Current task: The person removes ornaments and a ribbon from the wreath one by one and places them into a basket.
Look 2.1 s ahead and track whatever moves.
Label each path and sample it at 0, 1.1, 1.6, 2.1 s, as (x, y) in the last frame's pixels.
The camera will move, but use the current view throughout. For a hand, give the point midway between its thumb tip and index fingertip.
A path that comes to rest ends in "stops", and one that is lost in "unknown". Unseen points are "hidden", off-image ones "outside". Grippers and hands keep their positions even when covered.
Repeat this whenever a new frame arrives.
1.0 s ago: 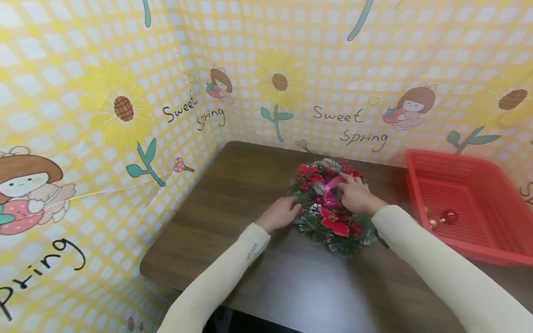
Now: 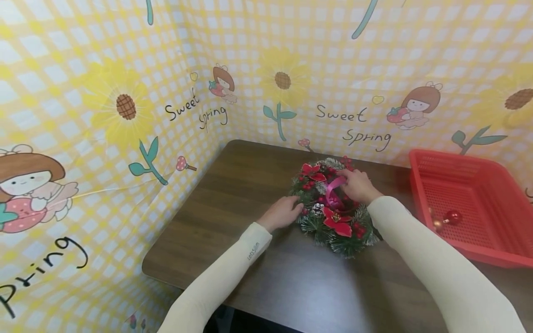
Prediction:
pink ribbon: (335, 191) (362, 149) (420, 119) hidden
right hand: (330, 180) (376, 118) (451, 76) unknown

